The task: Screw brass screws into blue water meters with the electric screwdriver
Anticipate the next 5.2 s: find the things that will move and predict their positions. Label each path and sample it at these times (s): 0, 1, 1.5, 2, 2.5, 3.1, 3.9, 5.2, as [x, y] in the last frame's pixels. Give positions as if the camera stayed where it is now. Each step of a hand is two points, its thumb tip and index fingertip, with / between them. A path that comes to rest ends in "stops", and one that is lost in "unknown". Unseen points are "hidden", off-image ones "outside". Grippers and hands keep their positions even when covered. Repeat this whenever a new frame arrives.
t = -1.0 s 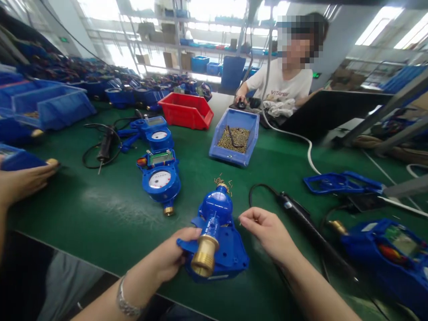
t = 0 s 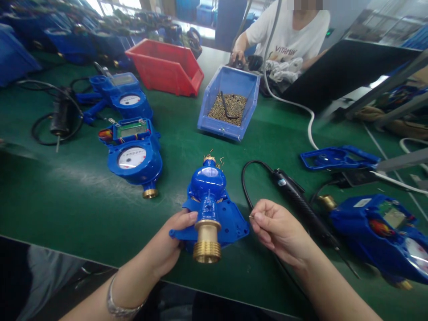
blue water meter with brass fittings: [209, 210] [209, 207] [212, 205] [210, 205] [210, 205] [212, 209] [227, 222] [231, 224]
black electric screwdriver: [302, 207] [302, 207] [302, 207] [302, 207] [302, 207] [302, 207] outside [317, 174]
left hand: [198, 213]/[205, 216] [199, 212]/[206, 217] [204, 209]/[214, 210] [204, 209]/[213, 213] [204, 210]/[213, 209] [201, 213]/[209, 217] [217, 221]/[225, 224] [226, 224]/[230, 215]
right hand: [252, 213]/[256, 217] [253, 213]/[254, 206] [264, 215]/[260, 210] [215, 247]/[215, 247] [212, 248]/[212, 246] [231, 165]/[225, 161] [370, 197]/[395, 169] [281, 184]/[295, 167]

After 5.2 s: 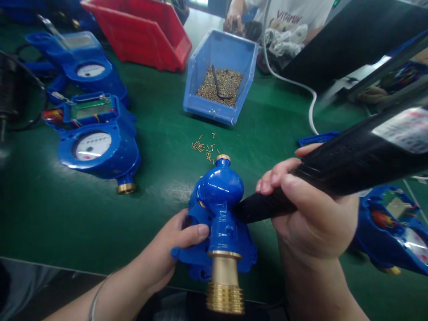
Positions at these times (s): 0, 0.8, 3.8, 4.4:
blue water meter with brass fittings: [219, 223] [220, 225] [246, 215] [245, 213]
left hand: [212, 225]/[218, 212] [211, 232]/[219, 221] [241, 228]/[242, 217] [241, 225]/[238, 214]

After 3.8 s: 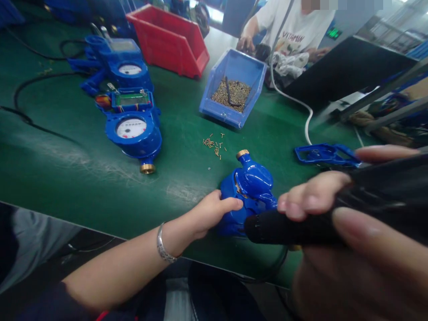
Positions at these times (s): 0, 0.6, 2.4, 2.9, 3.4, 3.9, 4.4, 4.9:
blue water meter with brass fittings: [249, 196] [248, 195] [255, 201] [252, 202] [252, 201] [247, 200] [249, 201] [222, 184]
black electric screwdriver: [351, 207] [307, 197] hidden [371, 185] [341, 149] [313, 156] [385, 143] [321, 176]
left hand: [245, 203]/[245, 199] [246, 200]/[242, 198] [249, 194]/[238, 198] [239, 190]/[226, 176] [248, 209]/[237, 189] [247, 210]/[239, 190] [243, 209]/[233, 190] [207, 187]/[190, 173]
right hand: [346, 201]/[368, 156] [310, 194]/[324, 165] unknown

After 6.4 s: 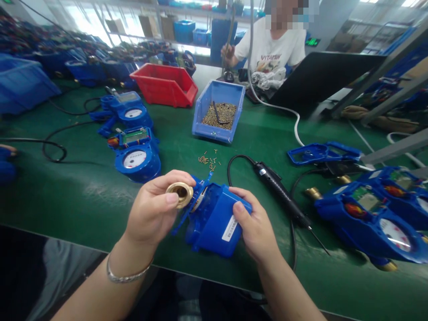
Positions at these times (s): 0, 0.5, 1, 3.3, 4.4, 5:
blue water meter with brass fittings: [213, 215] [215, 213] [218, 183] hidden [188, 209] [187, 208]
left hand: [180, 196]/[190, 185] [196, 199]/[204, 188] [202, 149]/[207, 154] [171, 200]/[172, 186] [198, 248]/[192, 205] [192, 252]/[194, 206]
right hand: [233, 202]/[228, 191] [235, 196]/[230, 189] [250, 183]/[240, 168] unknown

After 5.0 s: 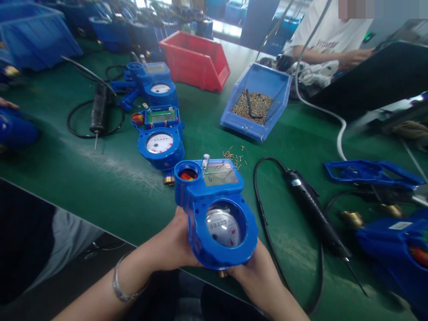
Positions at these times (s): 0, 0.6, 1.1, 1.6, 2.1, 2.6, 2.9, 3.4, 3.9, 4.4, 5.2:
blue water meter with brass fittings: [214, 212] [212, 216] [218, 211] [221, 202] [220, 199] [218, 200] [214, 199] [213, 201] [220, 213] [224, 214] [226, 216]
left hand: [218, 268]/[221, 211] [214, 259]/[215, 205] [204, 258]/[219, 202] [198, 263]/[218, 211] [205, 268]/[215, 212] [212, 268]/[213, 211] [214, 266]/[212, 208] [213, 266]/[211, 207] [217, 270]/[217, 211] [211, 268]/[215, 210] [218, 267]/[210, 213]

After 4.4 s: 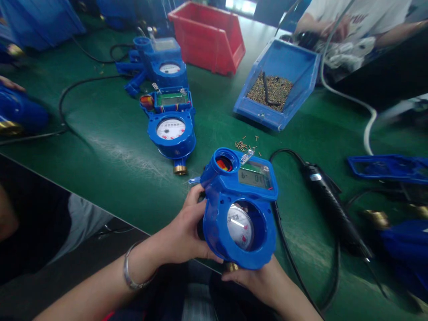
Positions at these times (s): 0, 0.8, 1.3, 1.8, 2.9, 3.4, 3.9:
blue water meter with brass fittings: [238, 208] [241, 209] [244, 207] [262, 218] [282, 227] [281, 229] [288, 232]
left hand: [226, 262]/[230, 203] [234, 261]/[224, 206] [214, 191]/[222, 197] [249, 200]/[233, 184] [256, 208]/[249, 191] [260, 215]/[252, 195] [259, 215]/[250, 197]
right hand: [220, 276]/[224, 231] [225, 274]/[230, 220] [266, 208]/[276, 180] unknown

